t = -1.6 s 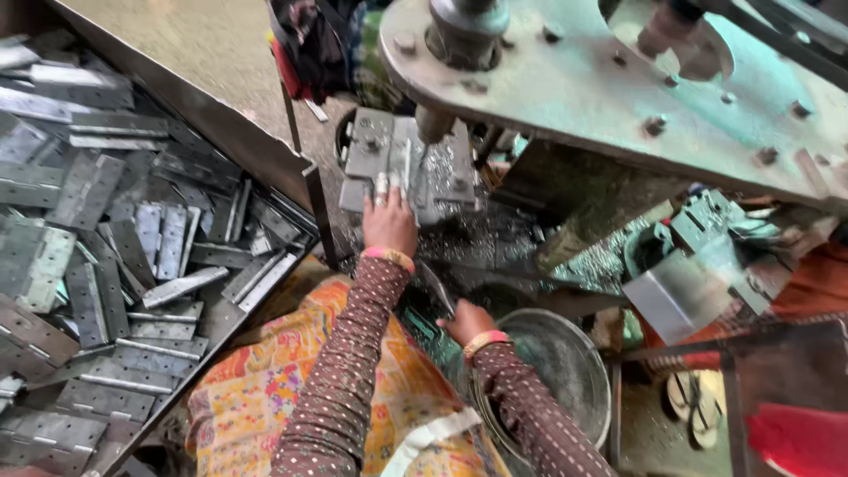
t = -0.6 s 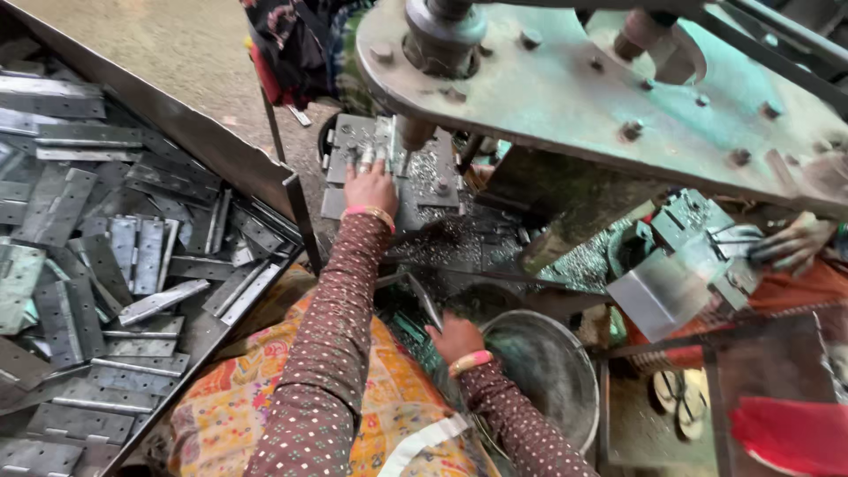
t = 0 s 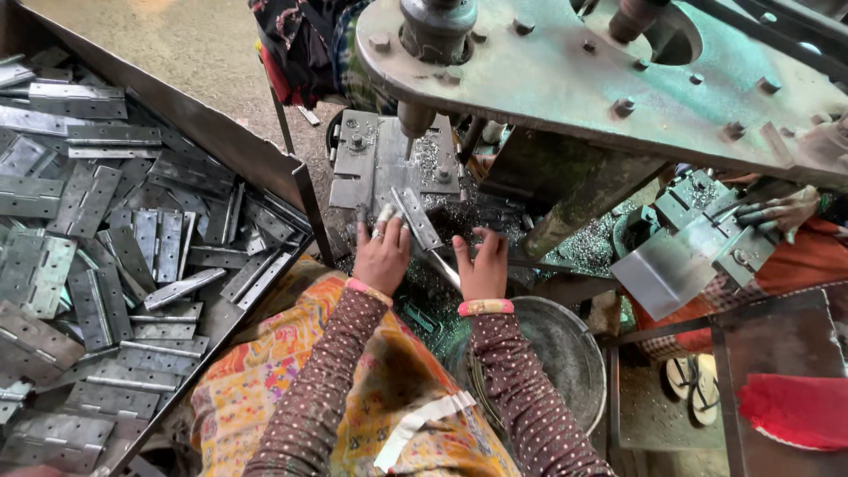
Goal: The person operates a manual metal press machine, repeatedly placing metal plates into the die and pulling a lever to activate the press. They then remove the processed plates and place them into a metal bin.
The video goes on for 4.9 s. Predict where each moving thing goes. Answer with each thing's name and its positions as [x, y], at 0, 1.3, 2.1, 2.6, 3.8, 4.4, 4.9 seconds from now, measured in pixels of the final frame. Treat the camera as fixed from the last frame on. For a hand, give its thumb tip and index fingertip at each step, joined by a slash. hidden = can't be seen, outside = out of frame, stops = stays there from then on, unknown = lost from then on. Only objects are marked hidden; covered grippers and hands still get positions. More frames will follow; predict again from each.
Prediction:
metal lever handle: [445, 270] [437, 278] [436, 275] [440, 268] [452, 286] [436, 275] [438, 278]
steel hinge plate: [413, 220] [400, 176] [397, 158] [399, 141] stops
steel hinge plate: hidden hidden hidden hidden [126, 313] [397, 196] [402, 187]
left hand: [407, 239]/[402, 230] [399, 209]/[396, 201] [403, 186]/[400, 180] [401, 184]/[397, 182] [121, 332]/[117, 338] [389, 220]/[384, 189] [400, 211]/[396, 199]
right hand: [456, 243]/[478, 235] [440, 310]/[457, 292] [438, 307]/[458, 295] [441, 297]/[462, 288] [448, 311]/[471, 310] [436, 302]/[459, 296] [439, 308]/[459, 303]

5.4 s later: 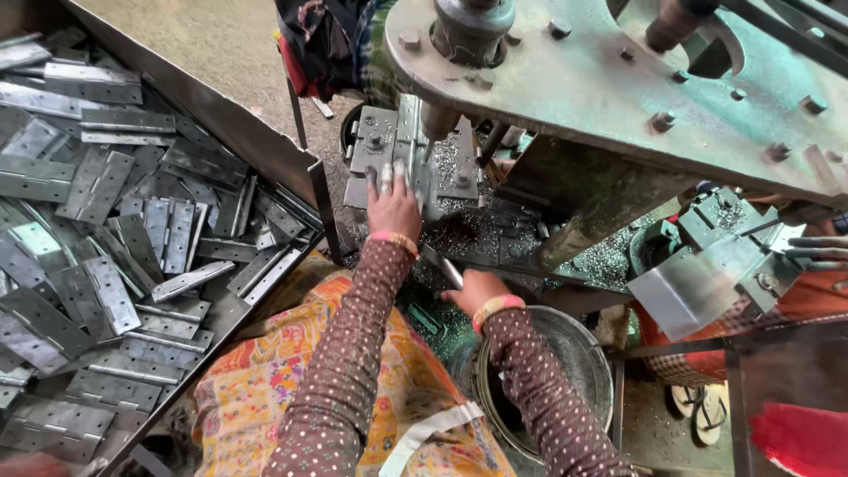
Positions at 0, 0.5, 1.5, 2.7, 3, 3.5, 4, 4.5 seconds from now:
metal lever handle: [445, 268] [444, 272] [440, 285] [450, 273] [443, 274] [442, 264] [441, 272] [439, 280]
steel hinge plate: [411, 171] [409, 157] [409, 146] [409, 190] [412, 185] [407, 166] [407, 162] [407, 155]
left hand: [413, 200]/[406, 183] [410, 200]/[406, 192] [410, 182]/[406, 179] [414, 221]/[405, 195] [413, 220]/[406, 206] [404, 199]/[402, 186] stops
right hand: [446, 298]/[468, 296] [445, 301]/[467, 296] [439, 304]/[463, 304] [455, 257]/[479, 249] [440, 290]/[467, 270] [444, 296]/[463, 283] [441, 302]/[463, 292] [439, 313]/[461, 300]

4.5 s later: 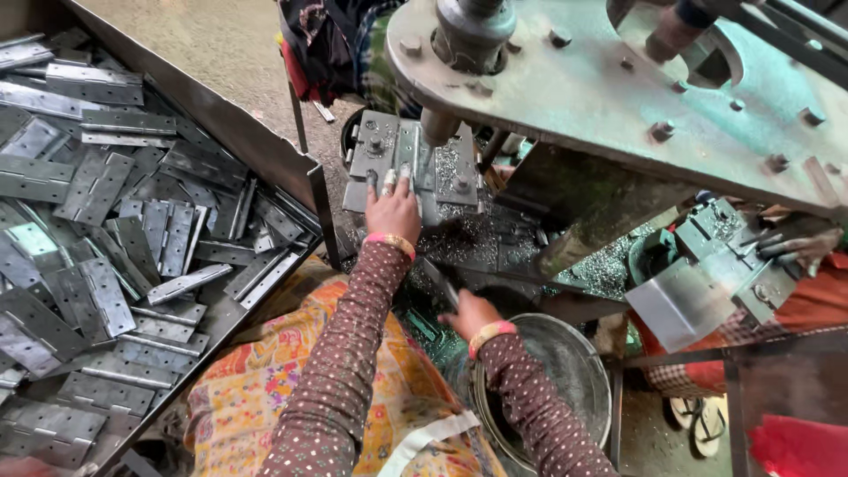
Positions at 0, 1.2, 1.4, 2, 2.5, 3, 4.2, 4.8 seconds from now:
metal lever handle: [441, 285] [464, 288] [470, 283] [457, 272] [453, 287] [458, 273] [449, 296] [447, 303]
steel hinge plate: [413, 159] [428, 137] [428, 137] [428, 137] [428, 137] [428, 137] hidden hidden
steel hinge plate: hidden [89, 298] [121, 281] [421, 197] [428, 186] [426, 164] [425, 152] [423, 143]
left hand: [410, 198]/[408, 193] [108, 320]/[82, 309] [130, 300]/[98, 285] [433, 232]/[419, 213] [426, 223]/[421, 210] [425, 204]/[421, 195] [428, 188]/[425, 182] [424, 181]/[420, 186]
right hand: [441, 318]/[463, 305] [464, 317]/[484, 315] [469, 310]/[492, 305] [452, 301]/[477, 290] [451, 316]/[472, 312] [456, 301]/[478, 298] [448, 323]/[469, 320] [447, 330]/[465, 323]

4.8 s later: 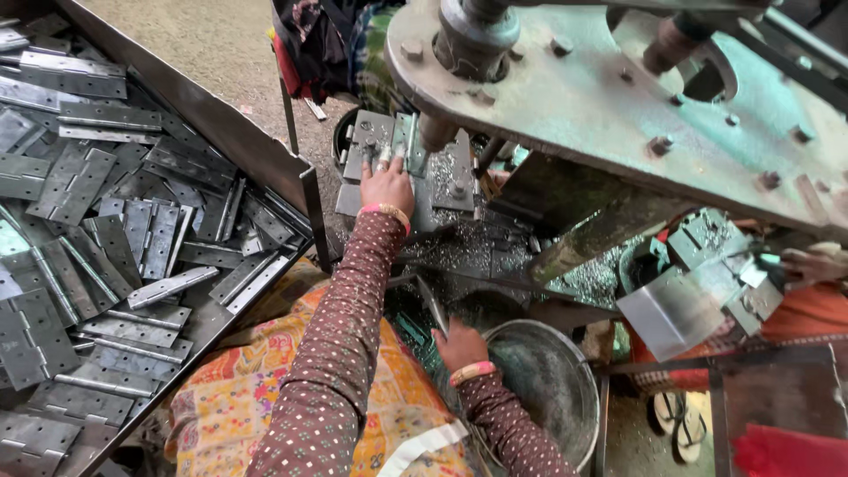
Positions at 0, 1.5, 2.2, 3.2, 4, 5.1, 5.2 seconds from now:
metal lever handle: [433, 305] [442, 284] [436, 300] [439, 295] [447, 293] [439, 282] [440, 277]
steel hinge plate: [408, 143] [411, 185] [409, 173] [413, 142] stops
steel hinge plate: hidden hidden hidden hidden [17, 348] [407, 207] [408, 197]
left hand: [409, 181]/[405, 187] [412, 227]/[404, 214] [406, 202]/[403, 193] [409, 185]/[405, 192] [46, 370]/outside [412, 243]/[402, 220] [408, 232]/[401, 217]
right hand: [433, 332]/[452, 324] [436, 296]/[466, 275] [435, 325]/[453, 316] [439, 322]/[460, 315] [448, 319]/[471, 321] [435, 311]/[458, 301] [436, 310]/[460, 301]

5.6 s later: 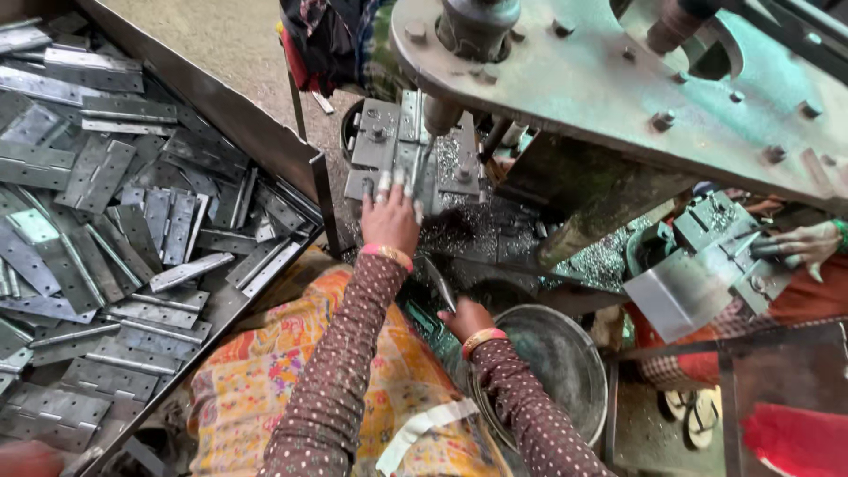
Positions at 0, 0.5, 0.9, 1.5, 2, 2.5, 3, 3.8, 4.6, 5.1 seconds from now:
metal lever handle: [441, 286] [442, 294] [440, 294] [437, 298] [453, 273] [448, 273] [444, 269] [446, 272] [439, 296] [448, 297]
steel hinge plate: [413, 171] [417, 166] [416, 154] [413, 142] [425, 221] [403, 183] [417, 174] [416, 167] [414, 155] [418, 143]
left hand: [413, 216]/[407, 207] [410, 203]/[403, 186] [415, 189]/[412, 185] [412, 178]/[409, 176] [421, 246]/[418, 227] [412, 208]/[412, 185] [427, 202]/[413, 190] [414, 198]/[411, 190] [414, 194]/[411, 186] [421, 185]/[417, 185]
right hand: [442, 318]/[461, 315] [439, 321]/[458, 318] [436, 320]/[454, 312] [436, 323]/[454, 319] [461, 254]/[481, 255] [461, 258]/[481, 256] [450, 265]/[471, 264] [445, 300]/[465, 290] [441, 321]/[457, 315] [448, 322]/[467, 317]

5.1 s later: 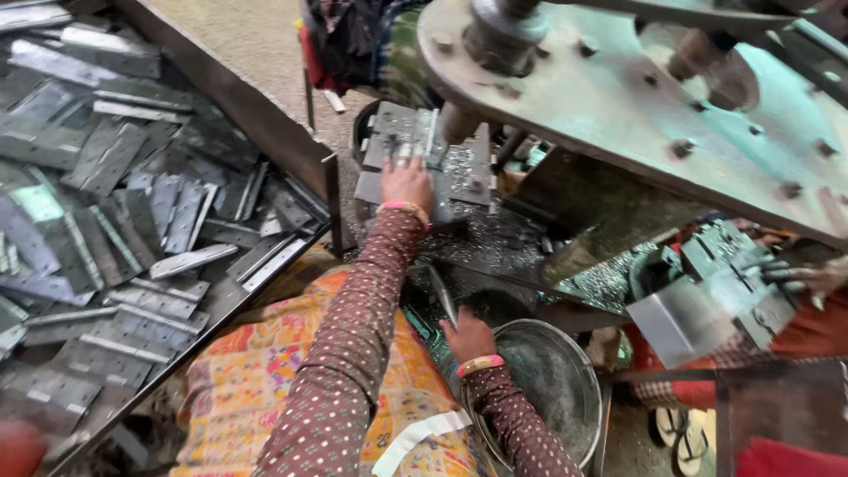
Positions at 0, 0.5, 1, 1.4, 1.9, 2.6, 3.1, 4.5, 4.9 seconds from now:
metal lever handle: [444, 295] [457, 285] [461, 287] [453, 282] [449, 277] [454, 278] [456, 268] [445, 292] [452, 273]
steel hinge plate: hidden hidden [67, 273] [280, 138] [426, 201] [408, 184] [435, 191] [433, 148] [435, 142]
left hand: [428, 180]/[423, 180] [228, 235]/[202, 228] [106, 272]/[102, 271] [279, 185]/[267, 174] [439, 229]/[408, 193] [426, 243]/[409, 205] [432, 219]/[424, 201] [434, 189]/[428, 181] [429, 179]/[422, 185]
right hand: [442, 320]/[461, 317] [457, 311]/[479, 308] [459, 311]/[480, 308] [450, 308]/[473, 307] [446, 305]/[469, 302] [450, 304]/[472, 302] [452, 296]/[475, 290] [441, 318]/[461, 315] [449, 303]/[471, 301]

